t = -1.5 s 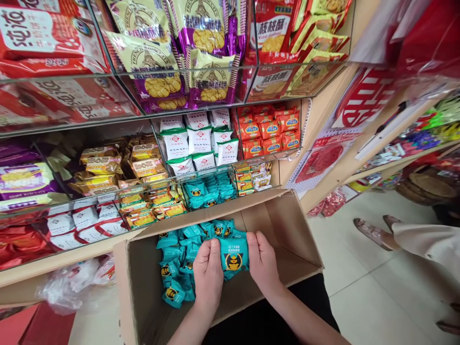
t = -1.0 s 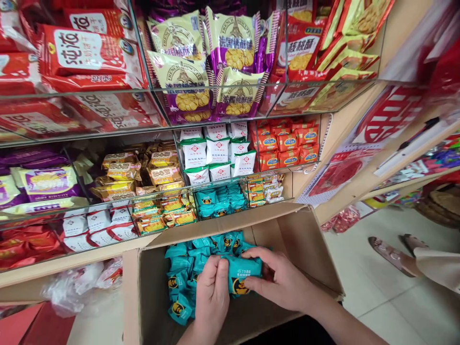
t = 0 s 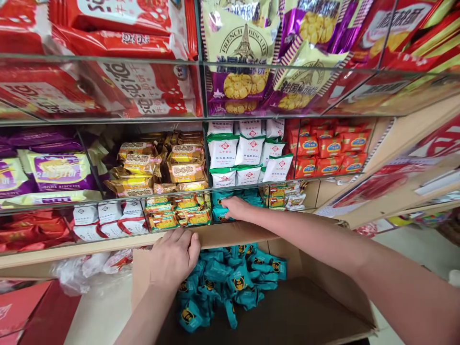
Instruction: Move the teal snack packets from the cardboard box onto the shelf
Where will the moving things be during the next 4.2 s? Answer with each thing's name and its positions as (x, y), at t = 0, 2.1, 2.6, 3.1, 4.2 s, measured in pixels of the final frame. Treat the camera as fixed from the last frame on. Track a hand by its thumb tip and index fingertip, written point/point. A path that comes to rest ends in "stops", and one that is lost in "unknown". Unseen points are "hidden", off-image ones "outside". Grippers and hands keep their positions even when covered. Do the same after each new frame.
teal snack packet: hidden (280, 261) (280, 269) (290, 284) (290, 284)
left hand: (195, 236)/(190, 241) (251, 303)/(263, 295) unknown
right hand: (227, 218)/(224, 210) (288, 268)/(276, 254) (287, 280)/(279, 259) (300, 291)/(293, 273) (309, 264)/(306, 282)

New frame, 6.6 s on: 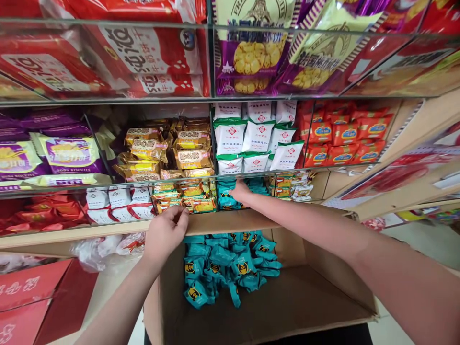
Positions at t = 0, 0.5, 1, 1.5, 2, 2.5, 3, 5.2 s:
teal snack packet: hidden hidden hidden (280, 248) (283, 274) (278, 266) (285, 274) hidden
left hand: (186, 212)/(186, 217) (185, 214)/(186, 216) (188, 212)/(186, 213) (232, 255)/(228, 236) (292, 283)/(277, 260) (261, 247)/(260, 249) (264, 250)/(264, 253) (202, 210)/(195, 210)

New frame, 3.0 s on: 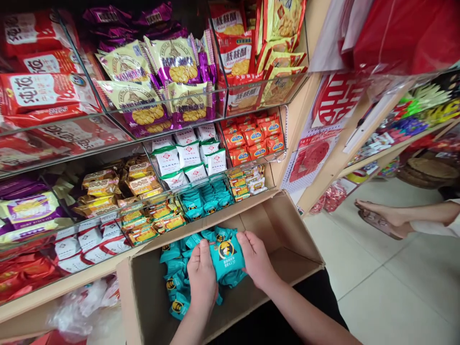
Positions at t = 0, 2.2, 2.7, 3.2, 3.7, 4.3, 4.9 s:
left hand: (205, 242)/(213, 245) (165, 229)/(163, 232) (164, 228)/(163, 232) (163, 228)/(161, 231) (165, 231)/(163, 232) (223, 259)/(220, 248) (211, 244)/(214, 263)

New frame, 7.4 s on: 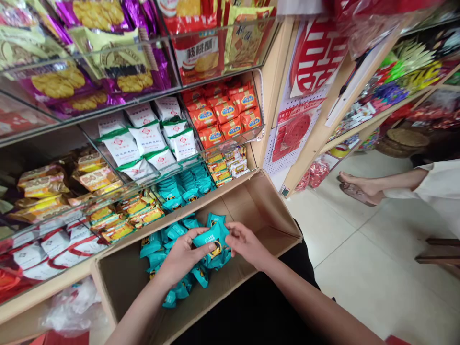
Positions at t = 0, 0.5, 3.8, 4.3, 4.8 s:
left hand: (216, 243)/(213, 231) (216, 244)/(218, 241) (193, 177)/(192, 172) unknown
right hand: (225, 236)/(222, 231) (220, 247)/(221, 241) (227, 229)/(224, 224) unknown

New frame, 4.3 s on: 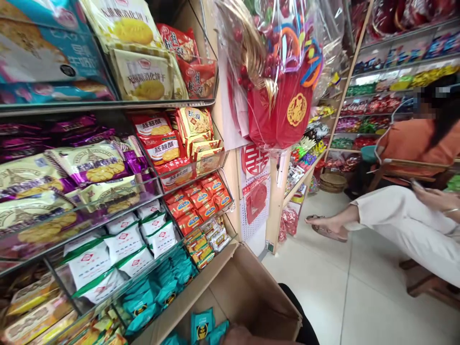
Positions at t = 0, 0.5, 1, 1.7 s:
teal snack packet: hidden (233, 344) outside outside

